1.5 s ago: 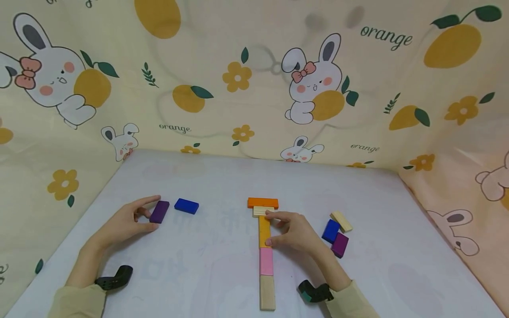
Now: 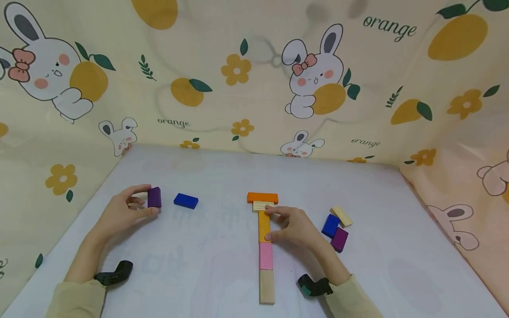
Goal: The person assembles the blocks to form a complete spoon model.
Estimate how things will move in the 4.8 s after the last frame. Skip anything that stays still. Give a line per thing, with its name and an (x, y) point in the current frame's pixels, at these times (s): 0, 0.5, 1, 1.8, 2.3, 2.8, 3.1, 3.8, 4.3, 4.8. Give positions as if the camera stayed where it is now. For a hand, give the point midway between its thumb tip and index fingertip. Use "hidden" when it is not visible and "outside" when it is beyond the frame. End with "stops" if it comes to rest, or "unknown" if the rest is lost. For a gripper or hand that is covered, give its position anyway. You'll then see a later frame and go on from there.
dark purple block: (154, 198) (199, 184) (228, 177) (247, 184) stops
left hand: (160, 197) (203, 183) (233, 177) (249, 183) (251, 184) (252, 183) (251, 183) (251, 183) (265, 205) (269, 225)

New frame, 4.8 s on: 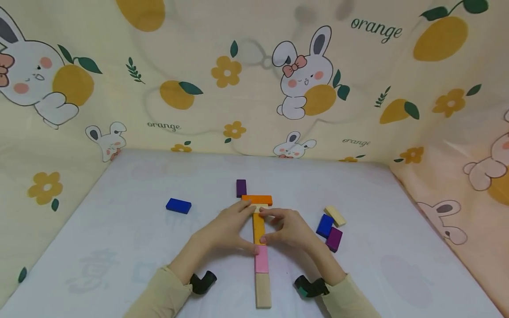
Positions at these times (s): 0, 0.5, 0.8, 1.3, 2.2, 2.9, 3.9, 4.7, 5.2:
magenta-purple block: (334, 239) (334, 239) (334, 239) (334, 239) (334, 239) (334, 239) (334, 238) (333, 231) (301, 212)
right hand: (264, 225) (264, 225) (264, 225) (264, 225) (283, 211) (345, 233) (339, 240) (339, 232) (308, 213)

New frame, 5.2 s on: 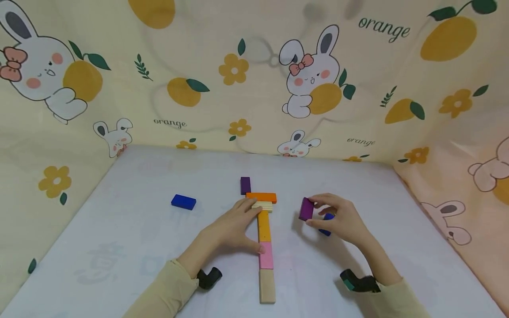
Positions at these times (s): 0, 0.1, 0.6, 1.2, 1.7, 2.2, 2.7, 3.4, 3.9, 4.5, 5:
magenta-purple block: (306, 209) (299, 201) (280, 183) (275, 184) stops
right hand: (312, 211) (305, 202) (285, 184) (280, 183) (281, 183) (280, 183) (281, 183) (316, 191) (336, 216) (335, 222) (334, 221)

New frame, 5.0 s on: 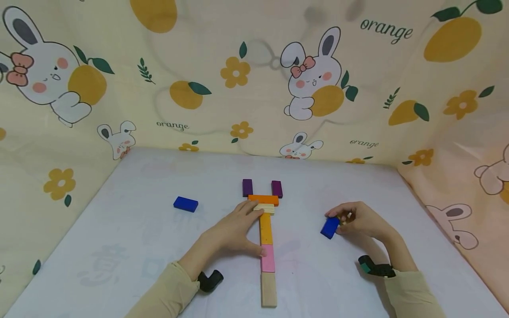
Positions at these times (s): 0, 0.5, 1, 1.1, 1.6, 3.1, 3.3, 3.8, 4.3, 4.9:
blue block: (330, 227) (328, 229) (327, 229) (327, 228) (315, 207) (262, 191) stops
right hand: (336, 224) (338, 228) (339, 228) (339, 228) (325, 209) (274, 190) (274, 190) (278, 186) (285, 189) (335, 211)

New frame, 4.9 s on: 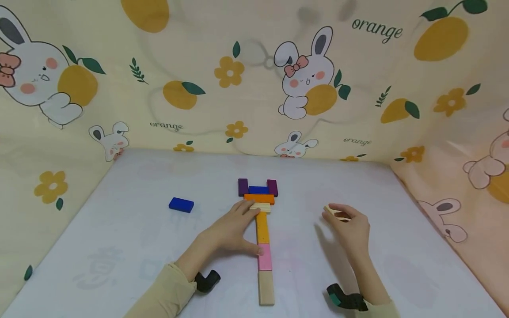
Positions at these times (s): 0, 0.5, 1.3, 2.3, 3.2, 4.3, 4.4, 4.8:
plain wooden block: (336, 214) (336, 214) (334, 214) (335, 214) (330, 215) (282, 184) (276, 181) (262, 181)
right hand: (330, 209) (348, 216) (344, 219) (344, 220) (341, 218) (294, 187) (288, 182) (274, 181)

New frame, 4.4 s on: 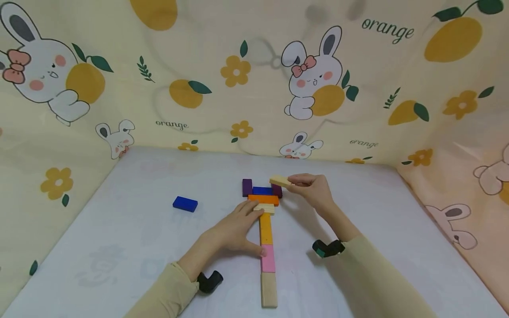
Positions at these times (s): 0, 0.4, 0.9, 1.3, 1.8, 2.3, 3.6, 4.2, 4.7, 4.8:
plain wooden block: (281, 182) (267, 182) (262, 182) stops
right hand: (293, 184) (279, 182) (273, 183) (273, 183) (273, 183) (274, 185) (274, 208) stops

